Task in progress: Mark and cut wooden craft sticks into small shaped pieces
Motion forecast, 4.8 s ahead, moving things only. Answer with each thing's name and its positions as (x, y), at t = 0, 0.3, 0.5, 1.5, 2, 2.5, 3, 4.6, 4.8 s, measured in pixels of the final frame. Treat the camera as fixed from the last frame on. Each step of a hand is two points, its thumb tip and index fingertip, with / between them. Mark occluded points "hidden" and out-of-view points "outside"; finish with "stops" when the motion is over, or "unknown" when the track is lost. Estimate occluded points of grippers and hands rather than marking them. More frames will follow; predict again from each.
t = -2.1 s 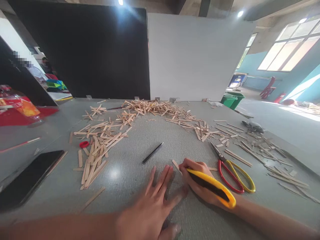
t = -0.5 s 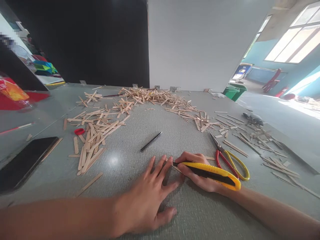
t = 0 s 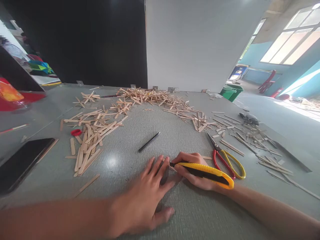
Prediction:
yellow and black utility knife: (203, 172) (203, 174) (212, 171) (202, 168) (200, 172) (200, 184) (215, 211) hidden (232, 184)
short wooden craft stick: (173, 169) (173, 168) (175, 168) (173, 168) (171, 167) (174, 169) (179, 174) (172, 178) (170, 176)
left hand: (174, 212)/(182, 176) (175, 213)/(182, 177) (174, 213)/(182, 175) (173, 213)/(178, 177) (171, 214)/(178, 178) (169, 207)/(171, 169) (175, 161)/(169, 168) (162, 171)/(161, 170) (171, 209)/(177, 179)
right hand: (175, 167)/(174, 169) (175, 168)/(173, 170) (179, 159)/(180, 167) (173, 165)/(175, 168) (171, 165)/(180, 173) (173, 171)/(171, 175) (184, 189)/(178, 185) unknown

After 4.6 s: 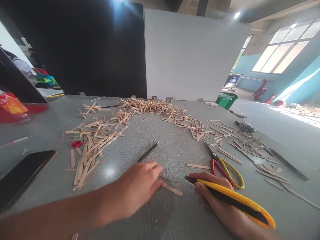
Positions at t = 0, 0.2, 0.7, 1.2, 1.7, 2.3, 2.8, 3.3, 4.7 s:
yellow and black utility knife: hidden (231, 195) (220, 193) (219, 191) (219, 190) (220, 191) (222, 192) (218, 192) (219, 193)
short wooden craft stick: (172, 189) (170, 187) (185, 188) (188, 189) (184, 188) stops
left hand: (162, 182)/(161, 181) (172, 223)/(177, 190) (177, 212)/(192, 193) (172, 189)/(183, 180) (141, 128)/(141, 135) (132, 120)/(140, 113) (141, 126)/(147, 112) (180, 197)/(183, 183) (169, 156)/(168, 167)

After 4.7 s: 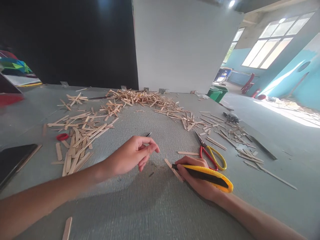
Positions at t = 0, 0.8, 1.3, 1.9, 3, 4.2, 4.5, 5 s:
black pen: (148, 135) (139, 142) (143, 160) (129, 137) (123, 127) (136, 148) stops
left hand: (159, 144)/(158, 155) (148, 136)/(144, 145) (131, 161)/(134, 163) (130, 142)/(131, 135) (125, 137)/(125, 130) (168, 194)/(176, 175) (168, 195)/(178, 176) (168, 196)/(177, 179)

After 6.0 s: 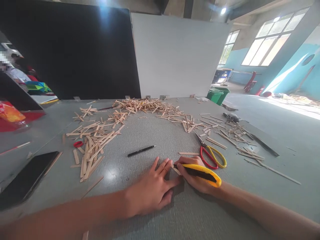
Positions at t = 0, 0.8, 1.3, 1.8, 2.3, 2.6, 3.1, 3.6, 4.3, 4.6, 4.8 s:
yellow and black utility knife: (199, 172) (183, 161) (184, 164) (186, 164) (186, 164) (186, 162) (187, 155) (186, 155) (185, 157) stops
short wooden craft stick: (177, 171) (163, 162) (164, 163) (165, 163) (165, 164) (165, 163) (159, 158) (161, 159) (163, 160) stops
left hand: (172, 194)/(180, 180) (169, 197)/(169, 176) (170, 211)/(170, 171) (170, 207)/(173, 171) (169, 204)/(171, 172) (168, 203)/(172, 170) (166, 187)/(164, 165) (160, 186)/(166, 163) (164, 190)/(171, 166) (164, 191)/(171, 166) (165, 196)/(171, 167)
right hand: (175, 165)/(178, 175) (162, 154)/(168, 162) (163, 157)/(170, 164) (164, 157)/(172, 165) (165, 158)/(173, 165) (165, 156)/(172, 164) (166, 148)/(170, 157) (165, 149)/(170, 158) (164, 152)/(168, 162) stops

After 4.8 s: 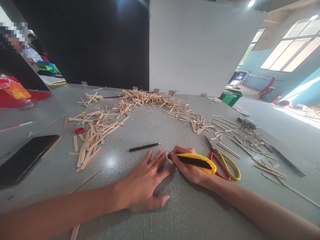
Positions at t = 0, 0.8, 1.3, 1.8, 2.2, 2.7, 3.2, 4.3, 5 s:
yellow and black utility knife: (193, 161) (195, 163) (196, 164) (204, 158) (191, 162) (190, 155) (201, 136) (194, 162) (190, 168)
short wooden craft stick: (170, 161) (172, 163) (173, 164) (167, 162) (161, 163) (155, 128) (161, 127) (167, 151) (164, 156)
left hand: (167, 201)/(176, 169) (171, 208)/(180, 172) (170, 208)/(179, 172) (165, 186)/(173, 159) (152, 162)/(156, 169) (154, 135)/(157, 132) (155, 129)/(156, 131) (159, 154)/(168, 150) (159, 162)/(165, 164)
right hand: (170, 153)/(176, 164) (171, 154)/(178, 164) (172, 155)/(181, 165) (180, 146)/(180, 155) (175, 150)/(171, 150) (183, 139)/(174, 132) (191, 138)/(191, 141) (196, 165)/(184, 150) (198, 173)/(181, 158)

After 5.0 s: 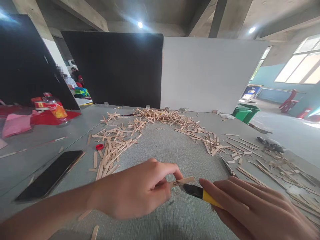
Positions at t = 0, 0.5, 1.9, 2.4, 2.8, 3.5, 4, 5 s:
yellow and black utility knife: (210, 198) (208, 200) (191, 190) (190, 189) (189, 191) (184, 195) (184, 195) (182, 191)
short wooden craft stick: (182, 182) (182, 189) (179, 191) (176, 190) (178, 189) (177, 192) (177, 192) (175, 189)
left hand: (178, 188)/(183, 190) (168, 194)/(180, 197) (175, 205)/(176, 194) (174, 207)/(179, 195) (175, 204)/(184, 195) (172, 205)/(183, 196) stops
right hand: (220, 206)/(199, 185) (220, 210)/(197, 187) (194, 189)/(196, 190) (193, 186)/(197, 189) (201, 187)/(198, 190) (200, 192)/(190, 192) (200, 192)/(193, 194) (197, 186)/(188, 187)

